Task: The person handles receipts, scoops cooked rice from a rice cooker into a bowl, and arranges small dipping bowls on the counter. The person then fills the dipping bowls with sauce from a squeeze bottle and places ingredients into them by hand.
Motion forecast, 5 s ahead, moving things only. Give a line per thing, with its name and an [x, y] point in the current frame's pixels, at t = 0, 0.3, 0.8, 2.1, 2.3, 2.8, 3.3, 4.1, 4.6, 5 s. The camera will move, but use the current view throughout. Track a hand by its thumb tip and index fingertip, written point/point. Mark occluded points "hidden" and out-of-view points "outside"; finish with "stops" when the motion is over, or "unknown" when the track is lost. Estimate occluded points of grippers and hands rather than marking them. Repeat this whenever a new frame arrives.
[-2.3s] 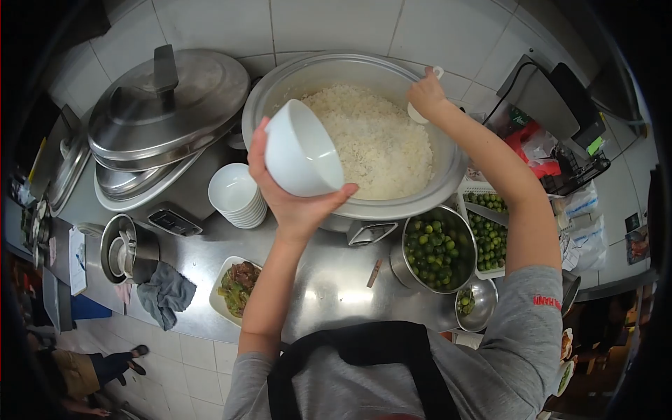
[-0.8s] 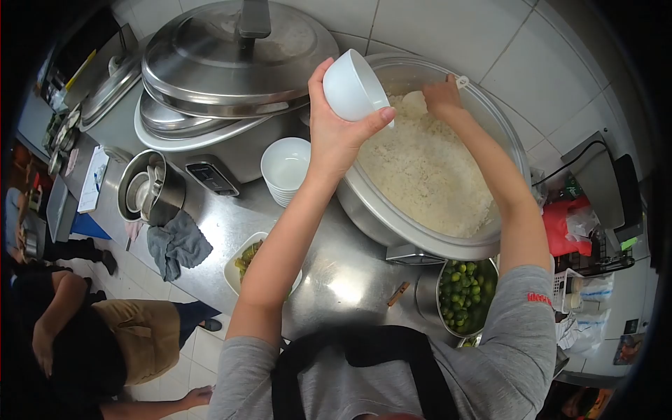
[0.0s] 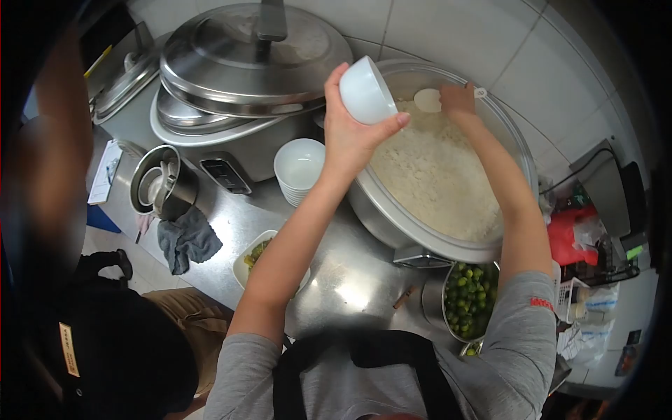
white rice bowl: [366, 92] [369, 91] [373, 92] [375, 94] [375, 94] [384, 98] [413, 109] [402, 103] [424, 118] [397, 103]
white rice paddle: [437, 100] [413, 104] [408, 148] [429, 148] [411, 179] [462, 178] [465, 100] [455, 217] [468, 93] [453, 83]
left hand: [408, 116]/[344, 66] [411, 116]/[348, 66] [411, 117]/[347, 63] [408, 114]/[352, 66] [410, 115]/[351, 66] [417, 104]/[359, 70] [411, 86]/[405, 88] [401, 87]/[385, 78] [396, 76]/[418, 87] [372, 66]/[390, 77]
right hand: [441, 99]/[440, 96] [420, 106]/[418, 105] [399, 158]/[398, 150] [437, 147]/[419, 137] [432, 172]/[409, 160] [490, 173]/[477, 173] [482, 109]/[472, 95] [467, 220]/[452, 218] [494, 119]/[479, 98] [466, 111]/[458, 91]

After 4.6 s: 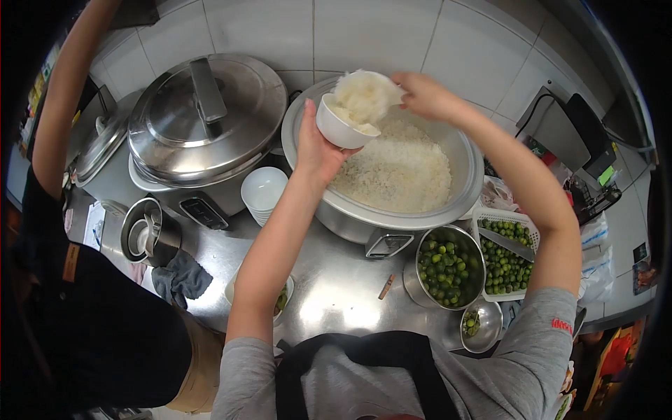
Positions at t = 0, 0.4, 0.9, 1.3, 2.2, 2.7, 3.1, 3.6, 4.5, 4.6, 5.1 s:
white rice bowl: [345, 122] [323, 117] [322, 114] [322, 112] [336, 118] [336, 115] [351, 126] [352, 112] [316, 137] [293, 155] [165, 207]
white rice paddle: [380, 90] [371, 87] [351, 137] [355, 184] [392, 80] [356, 94] [368, 112] [422, 122] [366, 107] [322, 136] [227, 172]
left hand: [312, 96]/[338, 99] [294, 94]/[315, 98] unknown
right hand: [406, 103]/[392, 91] [388, 106]/[377, 92] [359, 136]/[352, 132] [364, 181]/[350, 174] [413, 91]/[400, 80] [398, 125]/[369, 95] [409, 133]/[381, 106] [414, 135]/[407, 120] [389, 156]/[380, 118] [369, 167]/[353, 125] [231, 194]/[225, 171]

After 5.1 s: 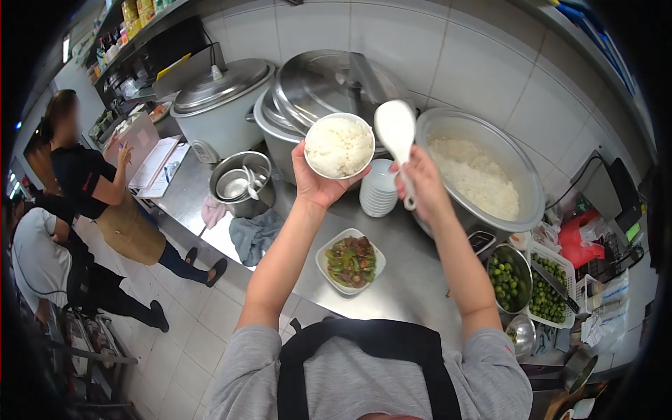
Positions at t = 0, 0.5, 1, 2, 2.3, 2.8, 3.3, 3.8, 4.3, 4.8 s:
white rice bowl: [339, 146] [245, 175] [189, 280] [287, 241] [388, 294] [504, 402] outside outside stops
white rice paddle: [399, 142] [257, 140] [250, 186] [250, 186] hidden hidden hidden hidden hidden hidden
steel rice cooker lid: [338, 92] [338, 92] [331, 101] [480, 159] [497, 175] stops
left hand: [303, 136]/[341, 123] [208, 176]/[231, 160] [162, 275]/[173, 258] [265, 232]/[297, 215] [387, 299]/[410, 283] [530, 404]/[528, 411] [530, 401]/[525, 403] [520, 399]/[519, 394] outside unknown
right hand: [405, 157]/[400, 140] [276, 157]/[267, 140] [301, 79]/[313, 63] [498, 140]/[507, 137] [486, 267]/[505, 224] outside/[546, 403] outside unknown

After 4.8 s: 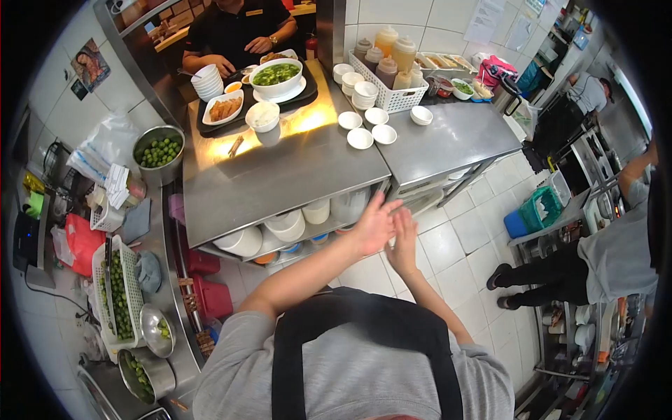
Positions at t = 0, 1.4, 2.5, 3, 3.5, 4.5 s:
small white dipping bowl: [376, 115] [335, 94] stops
small white dipping bowl: [350, 120] [347, 107] [340, 106] stops
small white dipping bowl: [359, 139] [355, 126] [342, 126] stops
small white dipping bowl: [384, 133] [367, 145] [357, 142] stops
left hand: [376, 187]/[403, 199] [343, 117]/[346, 98] [312, 145]/[283, 122] [205, 320]/[181, 298] [241, 194]/[252, 168] [189, 150]/[166, 148]
right hand: [389, 237]/[400, 210] [365, 135]/[360, 129] [292, 126]/[270, 147] [257, 262]/[240, 256] [285, 195]/[254, 165] [414, 55]/[417, 43]

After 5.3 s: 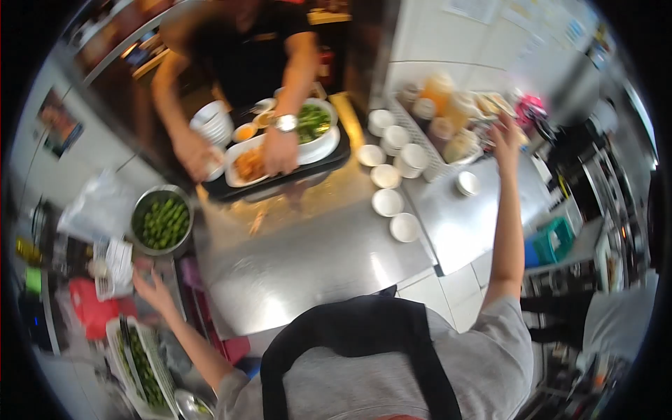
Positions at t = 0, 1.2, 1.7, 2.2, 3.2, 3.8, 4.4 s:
orange sauce squeeze bottle: [437, 92] [437, 84] [535, 113] [494, 208] [472, 219] [477, 220] [481, 223]
small white dipping bowl: [371, 155] [371, 155] [373, 154] [368, 153] [410, 225] [412, 221] [421, 217]
left hand: [152, 266]/[135, 262] [400, 199]/[388, 179] [369, 166]/[373, 144] [367, 161]/[375, 137] [413, 238]/[413, 191] [414, 234]/[415, 188] [421, 231]/[425, 186]
right hand: [491, 123]/[499, 109] [435, 77]/[443, 55] [559, 112]/[550, 99] [494, 206]/[526, 182] [471, 232]/[446, 198] [475, 228]/[450, 198] [481, 234]/[460, 198]

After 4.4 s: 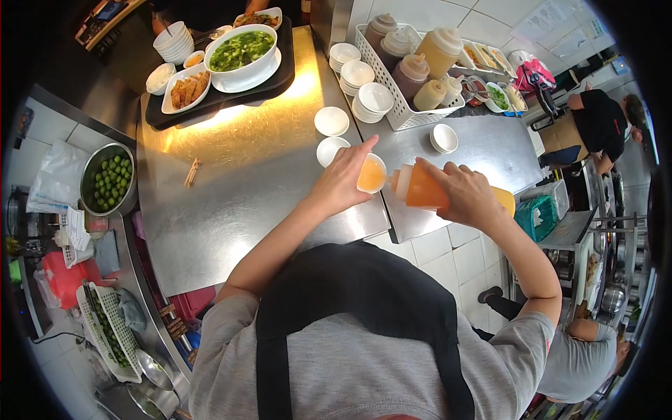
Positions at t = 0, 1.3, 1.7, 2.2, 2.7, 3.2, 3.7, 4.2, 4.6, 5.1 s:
orange sauce squeeze bottle: [449, 191] [437, 157] [423, 163] [419, 164] [427, 164] [423, 163] [402, 161] [398, 163] [410, 161] [415, 162]
small white dipping bowl: [370, 173] [312, 92] stops
small white dipping bowl: [332, 122] [332, 122] [332, 118] [341, 137] [344, 142] [341, 138] [325, 121] [305, 120] stops
left hand: [369, 191]/[376, 134] [312, 106]/[320, 72] [322, 134]/[347, 100] [337, 154]/[353, 96] [341, 161]/[353, 104] [339, 156]/[348, 99] [325, 139]/[328, 85] [306, 135]/[302, 92] [292, 130]/[289, 99] [342, 207]/[332, 179]
right hand: [447, 206]/[423, 156] [426, 176]/[453, 120] [417, 176]/[430, 116] [413, 177]/[396, 121] [419, 173]/[395, 124] [415, 174]/[396, 121] [401, 173]/[387, 118] [397, 176]/[381, 124] [405, 176]/[383, 130] [410, 177]/[385, 132]

